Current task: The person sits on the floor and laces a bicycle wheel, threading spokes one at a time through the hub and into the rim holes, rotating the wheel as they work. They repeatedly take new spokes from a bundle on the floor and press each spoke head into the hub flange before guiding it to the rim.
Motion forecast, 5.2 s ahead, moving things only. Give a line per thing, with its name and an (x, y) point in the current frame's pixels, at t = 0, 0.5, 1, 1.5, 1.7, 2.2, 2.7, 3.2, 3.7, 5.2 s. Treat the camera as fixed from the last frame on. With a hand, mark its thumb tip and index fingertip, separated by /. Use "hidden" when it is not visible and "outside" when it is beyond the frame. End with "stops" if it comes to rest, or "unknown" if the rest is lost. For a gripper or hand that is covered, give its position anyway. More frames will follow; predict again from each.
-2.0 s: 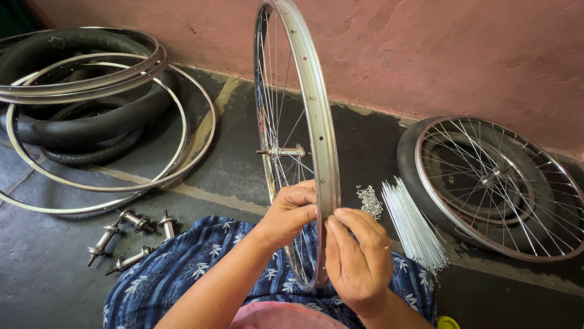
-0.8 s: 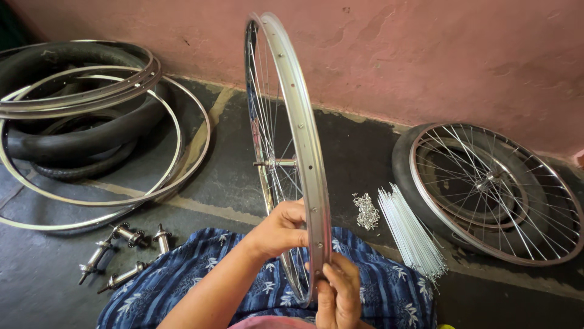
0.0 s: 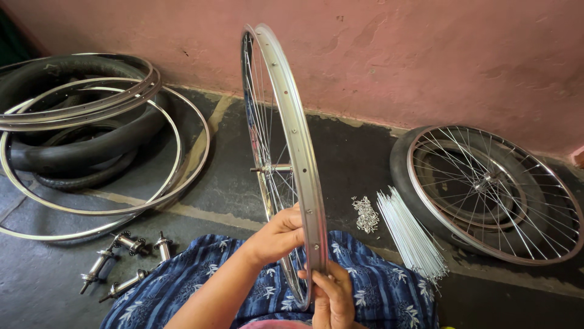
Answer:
partly laced silver bicycle wheel: (284, 167) (284, 168) (284, 168) (283, 167) (282, 167) (282, 167) (282, 166) (282, 167) (271, 169) (252, 179)
left hand: (315, 238)/(320, 243) (313, 236)/(320, 239) (308, 240)/(317, 232) (313, 237)/(319, 244) (307, 243)/(316, 239) (312, 239)/(316, 240) (313, 238)/(318, 240) (311, 235)/(317, 250) (260, 227)/(269, 204) (226, 289)/(217, 241)
right hand: (322, 286)/(315, 274) (322, 287)/(314, 275) (319, 287)/(313, 276) (319, 289)/(313, 275) (318, 288)/(312, 276) (319, 288)/(311, 274) (319, 287)/(313, 272) (319, 288)/(311, 273) (304, 283)/(296, 269) (279, 291)/(267, 288)

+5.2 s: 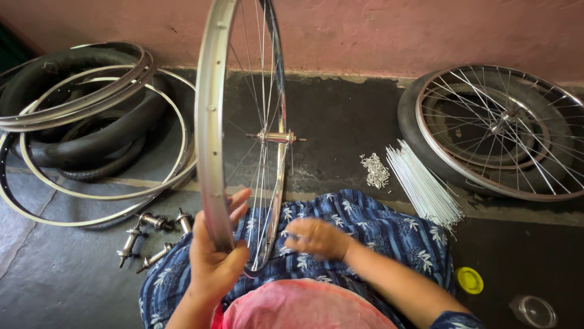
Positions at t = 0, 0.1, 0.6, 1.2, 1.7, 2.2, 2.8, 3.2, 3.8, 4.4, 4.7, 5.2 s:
partly laced silver bicycle wheel: (251, 136) (249, 138) (236, 131) (240, 128) (253, 129) (248, 128) (250, 128) (251, 128) (257, 129) (256, 133) (257, 135) (250, 138)
thin steel spoke: hidden hidden hidden hidden (389, 143) (350, 170) (344, 166) (334, 162) (291, 138) (284, 136) (290, 136) (222, 145)
left hand: (240, 243)/(224, 198) (234, 250)/(214, 206) (214, 248)/(189, 198) (207, 242)/(181, 192) (187, 221)/(167, 181) (173, 217)/(153, 172) (173, 220)/(155, 175) (177, 219)/(158, 177) (211, 223)/(191, 189) (217, 175)/(225, 165) (246, 139)/(246, 131) (172, 141)/(177, 140)
right hand: (295, 246)/(283, 244) (322, 211)/(311, 209) (404, 203)/(420, 194) (420, 192)/(422, 191) (394, 181)/(386, 174) (384, 184)/(374, 177) (372, 177)/(362, 171) (361, 170)/(350, 165) (319, 136)/(314, 134) (283, 142)/(287, 125) (283, 144)/(288, 128) (278, 148)/(284, 132)

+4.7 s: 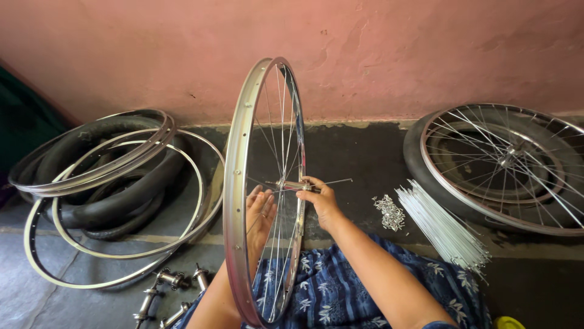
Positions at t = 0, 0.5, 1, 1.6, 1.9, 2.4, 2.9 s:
partly laced silver bicycle wheel: (272, 187) (265, 191) (251, 190) (245, 192) (251, 189) (255, 188) (263, 182)
thin steel spoke: (303, 186) (239, 199) (238, 196) (236, 199) (244, 197) (251, 237) (263, 230)
left hand: (262, 192)/(261, 184) (193, 200)/(198, 198) (216, 192)/(193, 203) (196, 199)/(211, 194) (198, 208)/(208, 198) (222, 301)/(228, 280) (247, 297)/(243, 281)
right hand: (297, 194)/(300, 178) (292, 198)/(297, 182) (278, 199)/(283, 182) (277, 201)/(282, 184) (282, 200)/(287, 183) (286, 200)/(291, 180) (398, 230)/(391, 225)

